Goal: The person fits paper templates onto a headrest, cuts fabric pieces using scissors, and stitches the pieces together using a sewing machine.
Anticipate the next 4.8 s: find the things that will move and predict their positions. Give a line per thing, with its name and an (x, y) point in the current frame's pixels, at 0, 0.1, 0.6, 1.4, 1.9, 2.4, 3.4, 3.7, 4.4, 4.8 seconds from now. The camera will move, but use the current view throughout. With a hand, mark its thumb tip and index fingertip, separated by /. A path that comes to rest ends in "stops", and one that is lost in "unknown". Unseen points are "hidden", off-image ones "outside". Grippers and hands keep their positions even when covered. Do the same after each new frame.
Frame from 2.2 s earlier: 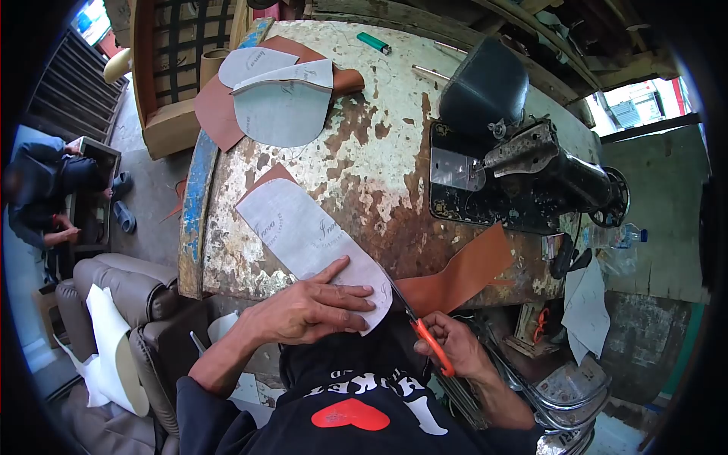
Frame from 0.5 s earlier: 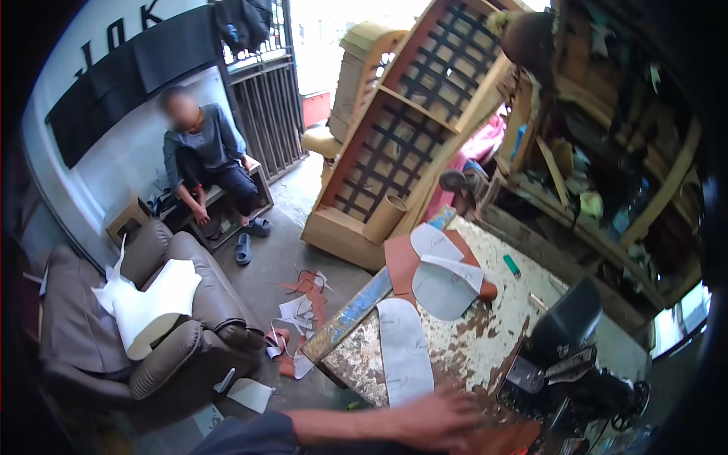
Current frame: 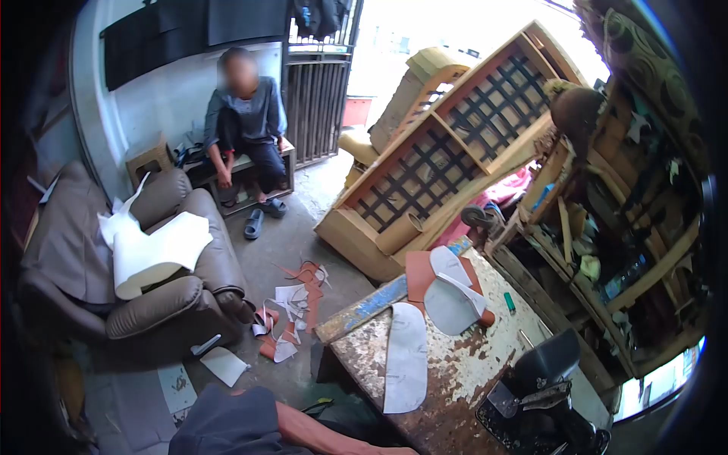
long white-backed template piece: (406, 357) (406, 357) (406, 357) (407, 357) (440, 422) (444, 422) (407, 447) outside outside outside
long brown leather piece: hidden hidden hidden hidden (477, 390) (483, 398) (453, 425) (433, 429) stops
brown leather offcut strip: (396, 367) (375, 343) (286, 224) hidden hidden hidden hidden hidden hidden hidden

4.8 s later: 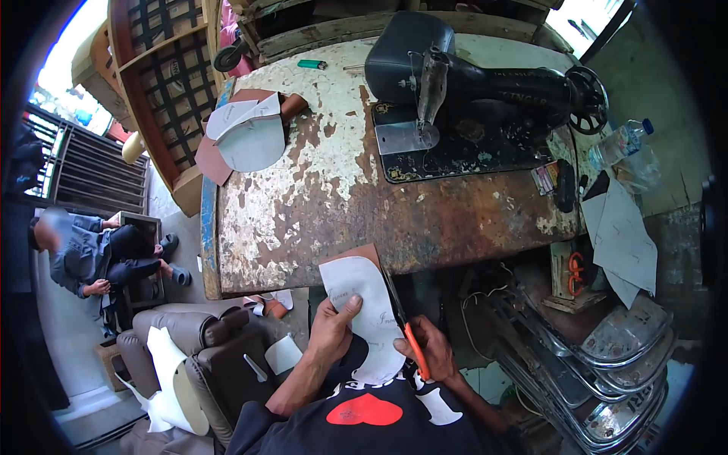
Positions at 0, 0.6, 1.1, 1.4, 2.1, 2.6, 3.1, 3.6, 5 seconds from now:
orange-handled scissors: (405, 323) (395, 319) (395, 315) (398, 315) (408, 314) (407, 311) (402, 308) (388, 312) (493, 185)
long white-backed template piece: (369, 316) (364, 315) (359, 315) (356, 314) (349, 308) (353, 311) (352, 312) (345, 323) (330, 341)
long brown leather piece: (365, 251) (350, 252) (352, 257) (353, 264) (349, 271) (353, 274) hidden hidden hidden
left hand: (356, 299)/(364, 288) (353, 299)/(363, 294) (351, 300)/(361, 297) (351, 303)/(360, 301) (346, 307)/(354, 303) (349, 314)/(356, 311) (349, 318)/(352, 315) (337, 329)/(340, 324) (321, 347)/(323, 343)
right hand: (391, 343)/(407, 332) (384, 338)/(398, 330) (388, 336)/(399, 327) (393, 336)/(405, 326) (405, 336)/(419, 319) (405, 334)/(418, 315) (401, 333)/(414, 312) (391, 339)/(408, 317) (365, 271)/(361, 258)

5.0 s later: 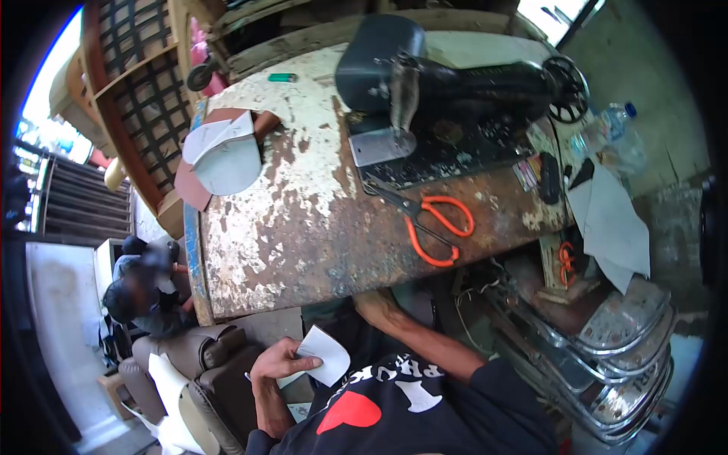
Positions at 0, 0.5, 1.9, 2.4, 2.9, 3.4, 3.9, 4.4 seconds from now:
long white-backed template piece: (325, 356) (302, 348) (267, 226) (265, 228) (271, 232) (369, 215) (319, 240) (458, 253)
long brown leather piece: hidden hidden hidden hidden (178, 231) (201, 259) stops
stitched brown leather headrest cover: (230, 158) (230, 158) (230, 158) (230, 158) (230, 158) (229, 160) (240, 105) (347, 184)
black headrest with metal rods: (378, 61) (378, 61) (375, 51) (408, 32) (399, 33) stops
left hand: (317, 363)/(319, 358) (295, 361)/(302, 351) (284, 235)/(280, 219) (275, 227)/(274, 210) (276, 219)/(276, 209) (234, 178)/(225, 160) (186, 95)/(191, 92) (234, 162)/(234, 157)
right hand: (354, 282)/(349, 270) (355, 333)/(350, 313) (371, 103)/(362, 56) (429, 72)/(423, 36) (421, 171)/(424, 142) (379, 213)/(384, 205) (337, 252)/(341, 235) (479, 246)/(485, 209)

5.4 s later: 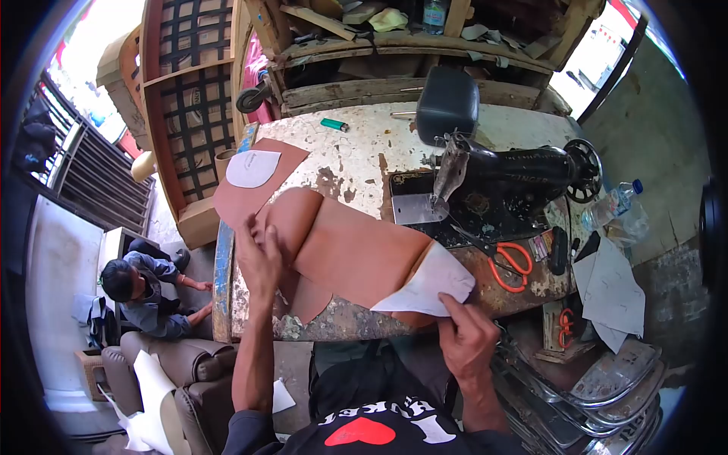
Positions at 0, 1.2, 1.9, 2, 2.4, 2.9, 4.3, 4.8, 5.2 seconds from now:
long white-backed template piece: (432, 287) (382, 259) (397, 319) (383, 306) (373, 281) (373, 282) (374, 285) (375, 286) (455, 266)
stitched brown leather headrest cover: (353, 253) (373, 277) (354, 276) (354, 276) (354, 276) (351, 295) (344, 274) (335, 275) (358, 274)
left hand: (271, 227)/(259, 220) (340, 229)/(328, 201) (376, 306)/(370, 261) (390, 301)/(380, 267) (390, 300)/(393, 293) (329, 270)/(325, 240) (336, 237)/(330, 232) (337, 236)/(331, 230) (311, 192)/(296, 187)
right hand: (446, 322)/(439, 299) (387, 240)/(394, 231) (413, 306)/(400, 294) (396, 286)/(381, 268) (391, 276)/(398, 253) (394, 279)/(396, 258) (396, 279)/(399, 275) (398, 281)/(399, 276) (478, 274)/(479, 267)

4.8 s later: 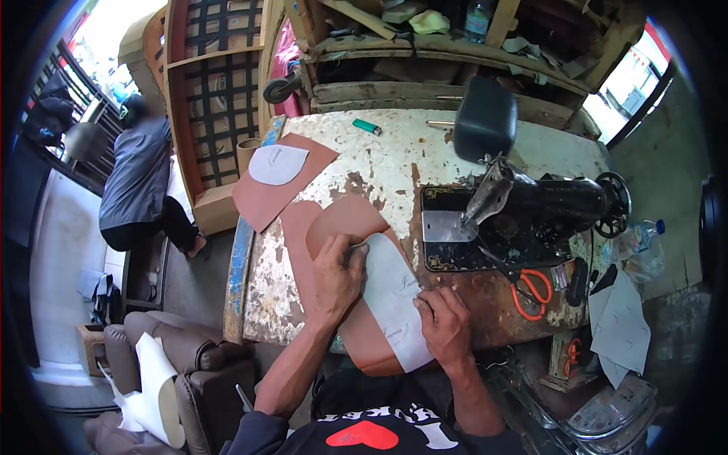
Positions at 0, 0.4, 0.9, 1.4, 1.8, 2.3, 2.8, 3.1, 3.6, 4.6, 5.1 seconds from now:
long white-backed template piece: (396, 301) (477, 288) (487, 283) (487, 283) (487, 283) (487, 283) (480, 288) (473, 297) (393, 317) (405, 309) (408, 307)
stitched brown leather headrest cover: (359, 291) (382, 290) (399, 297) (379, 298) (379, 298) (379, 298) (387, 308) (388, 312) (365, 295) (370, 296) (372, 295)
black headrest with metal rods: (486, 119) (486, 119) (486, 119) (486, 119) (482, 118) (459, 128) (433, 148) stops
left hand: (364, 248)/(358, 242) (340, 199)/(325, 192) (440, 213)/(438, 208) (430, 132)/(433, 119) (434, 131)/(434, 125) (419, 155)/(420, 152) (397, 298)/(397, 272) (394, 304)/(393, 282) (354, 220)/(352, 215) (414, 260)/(415, 252) (419, 256)/(416, 244)
right hand: (422, 301)/(423, 296) (500, 301)/(502, 294) (423, 301)/(450, 255) (418, 296)/(422, 274) (417, 294)/(421, 274) (419, 293)/(421, 274) (493, 276)/(510, 265) (490, 275)/(498, 268) (404, 291)/(409, 283) (424, 302)/(433, 287) (431, 302)/(434, 294)

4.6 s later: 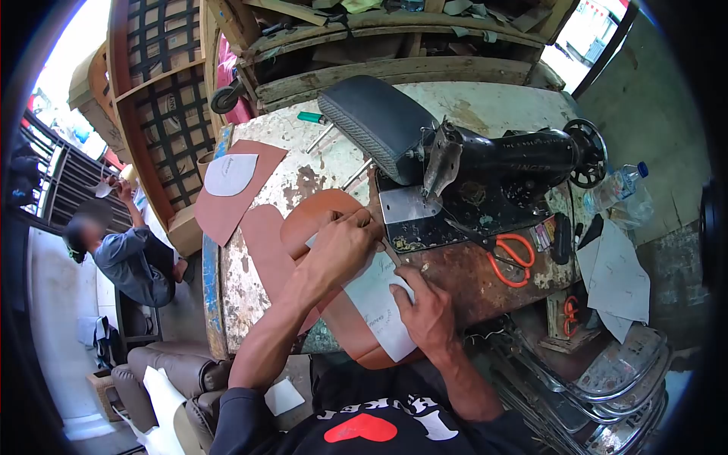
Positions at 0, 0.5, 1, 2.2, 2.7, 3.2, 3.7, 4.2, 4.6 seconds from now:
long white-backed template piece: (378, 298) (381, 295) (380, 293) (373, 283) (364, 282) (362, 283) (342, 274) (330, 265) (324, 263)
stitched brown leather headrest cover: (339, 290) (341, 289) (341, 289) (336, 282) (327, 283) (331, 285) (376, 293) (372, 288) (368, 290)
left hand: (376, 245)/(376, 237) (382, 241)/(377, 228) (380, 239)/(377, 226) (349, 214)/(349, 205) (342, 215)/(341, 204) (341, 210)/(339, 202) (330, 209)/(318, 194) (333, 193)/(321, 180) (326, 205)/(313, 195)
right hand: (394, 288)/(401, 271) (401, 287)/(404, 277) (399, 288)/(401, 276) (387, 259)/(385, 246) (377, 247)/(370, 234) (373, 235)/(362, 212) (369, 229)/(365, 219) stops

